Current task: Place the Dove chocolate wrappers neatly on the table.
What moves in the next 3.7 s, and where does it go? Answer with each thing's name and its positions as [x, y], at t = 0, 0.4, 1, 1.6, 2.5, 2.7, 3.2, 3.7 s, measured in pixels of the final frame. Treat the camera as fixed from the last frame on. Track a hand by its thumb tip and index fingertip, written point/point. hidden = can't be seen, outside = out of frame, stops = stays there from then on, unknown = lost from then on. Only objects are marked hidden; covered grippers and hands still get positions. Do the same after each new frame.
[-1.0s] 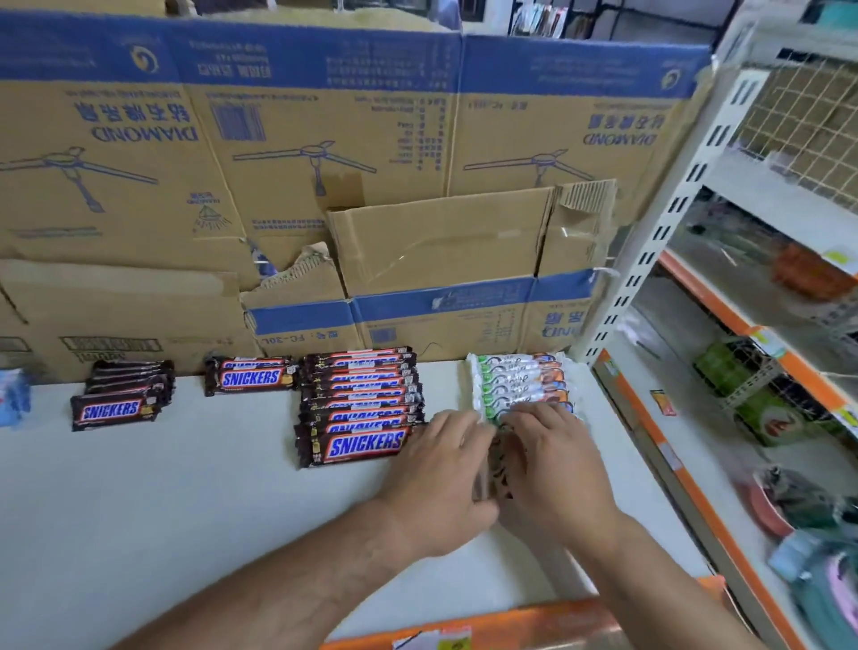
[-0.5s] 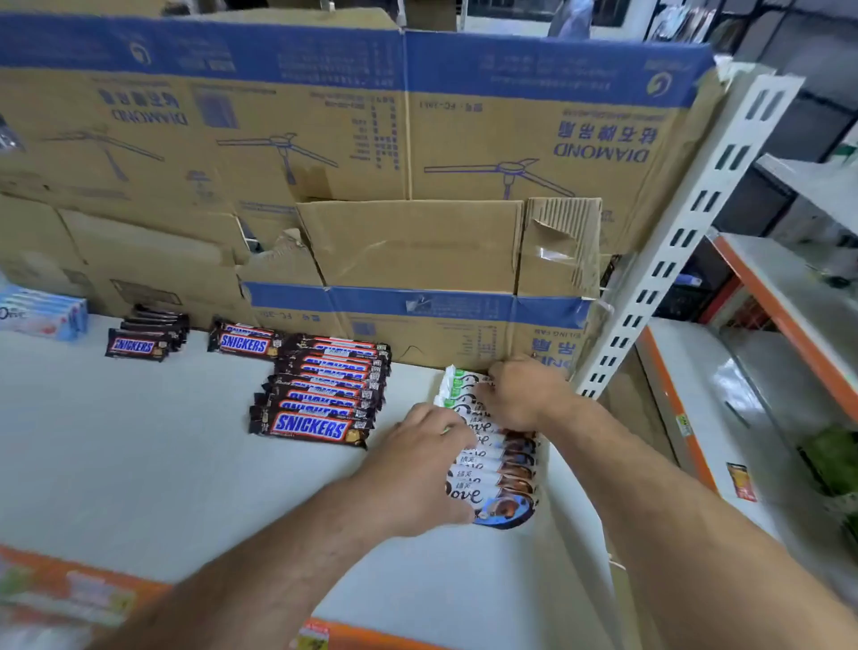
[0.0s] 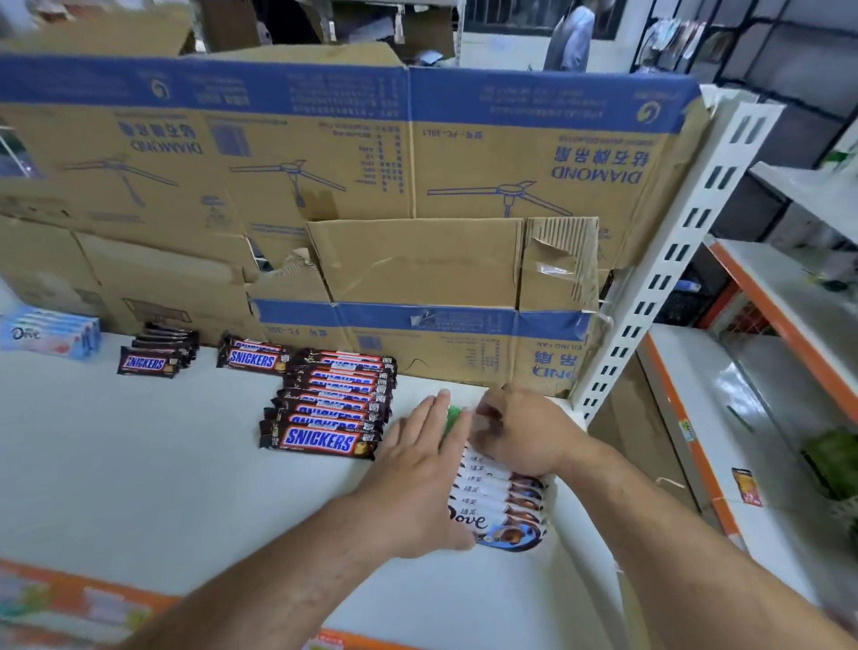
stack of white Dove chocolate bars: [491, 481] [482, 481] [485, 462] [481, 450] [473, 419] stops
left hand: [476, 530]/[468, 402] [478, 539]/[473, 406] [467, 513]/[443, 382] [469, 497]/[452, 384] [461, 472]/[441, 387] [448, 541]/[429, 466] [435, 531]/[420, 470] [436, 521]/[422, 452]
right hand: [473, 431]/[482, 423] [474, 461]/[506, 412] [477, 445]/[528, 396] [477, 429]/[514, 395] [465, 457]/[506, 398] [481, 483]/[495, 430] [487, 487]/[498, 436] [490, 485]/[499, 433]

